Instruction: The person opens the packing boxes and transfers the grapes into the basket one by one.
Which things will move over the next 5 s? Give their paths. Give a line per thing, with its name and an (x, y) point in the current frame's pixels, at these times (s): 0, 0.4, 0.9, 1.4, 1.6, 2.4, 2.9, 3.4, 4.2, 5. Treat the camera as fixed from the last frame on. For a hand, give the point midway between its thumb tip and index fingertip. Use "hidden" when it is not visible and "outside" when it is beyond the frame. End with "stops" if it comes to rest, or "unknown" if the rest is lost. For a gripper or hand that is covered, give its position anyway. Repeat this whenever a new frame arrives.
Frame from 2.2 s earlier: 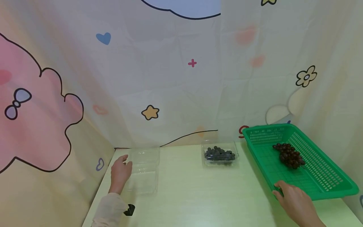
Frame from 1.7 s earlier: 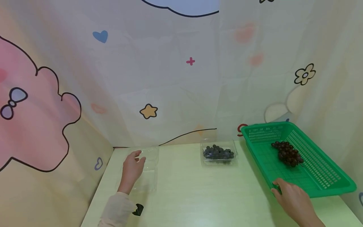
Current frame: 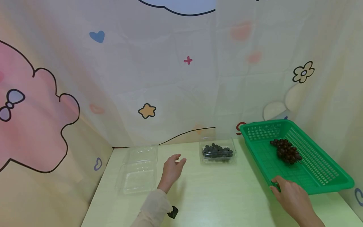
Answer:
clear plastic clamshell box of dark grapes: (217, 151) (217, 151) (217, 151) (217, 151) (217, 151) (217, 151) (218, 151) (217, 151) (214, 156) (210, 160)
left hand: (185, 153) (189, 153) (195, 153) (198, 153) (200, 153) (202, 151) (202, 151) (202, 152) (199, 157) (196, 163)

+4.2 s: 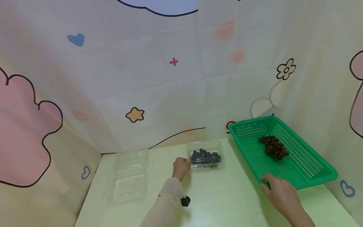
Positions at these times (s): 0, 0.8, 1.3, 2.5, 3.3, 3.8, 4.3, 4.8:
clear plastic clamshell box of dark grapes: (205, 156) (201, 161) (200, 164) (196, 170) (195, 174) (195, 175) (195, 176) (194, 178)
left hand: (190, 158) (187, 164) (186, 167) (181, 174) (179, 177) (178, 179) (179, 180) (178, 184)
right hand: (257, 179) (256, 178) (256, 176) (226, 169) (216, 173) (214, 174) (213, 176) (213, 181)

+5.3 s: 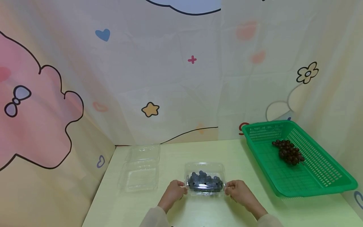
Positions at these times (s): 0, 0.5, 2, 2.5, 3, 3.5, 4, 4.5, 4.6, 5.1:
clear plastic clamshell box of dark grapes: (205, 180) (205, 184) (205, 193) stops
left hand: (188, 184) (188, 188) (187, 196) stops
right hand: (224, 184) (224, 189) (225, 199) (225, 198) (226, 195) (224, 192) (212, 193) (205, 194) (204, 194) (196, 195)

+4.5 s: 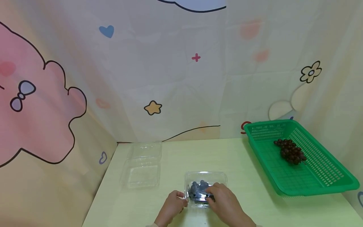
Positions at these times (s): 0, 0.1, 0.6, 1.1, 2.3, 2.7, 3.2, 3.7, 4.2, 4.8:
right hand: (207, 191) (205, 192) (198, 192) (194, 193) (189, 193) stops

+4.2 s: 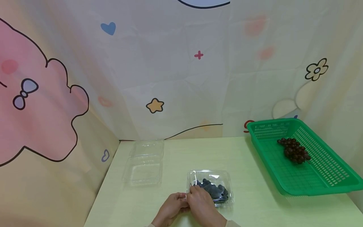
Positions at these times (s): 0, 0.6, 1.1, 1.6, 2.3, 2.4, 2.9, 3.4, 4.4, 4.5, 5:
right hand: (193, 194) (193, 193) (194, 193) (192, 191) (196, 189) (198, 188) (203, 188) (206, 188) (217, 187) stops

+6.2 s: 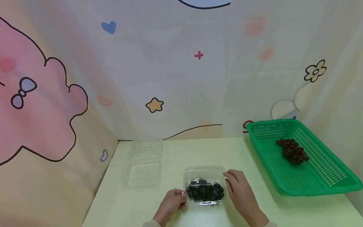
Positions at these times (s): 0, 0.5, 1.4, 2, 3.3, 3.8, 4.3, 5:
left hand: (189, 190) (188, 190) (188, 190) (188, 190) (188, 190) (188, 190) (188, 190) (184, 178)
right hand: (224, 173) (223, 161) (222, 155) (221, 159) stops

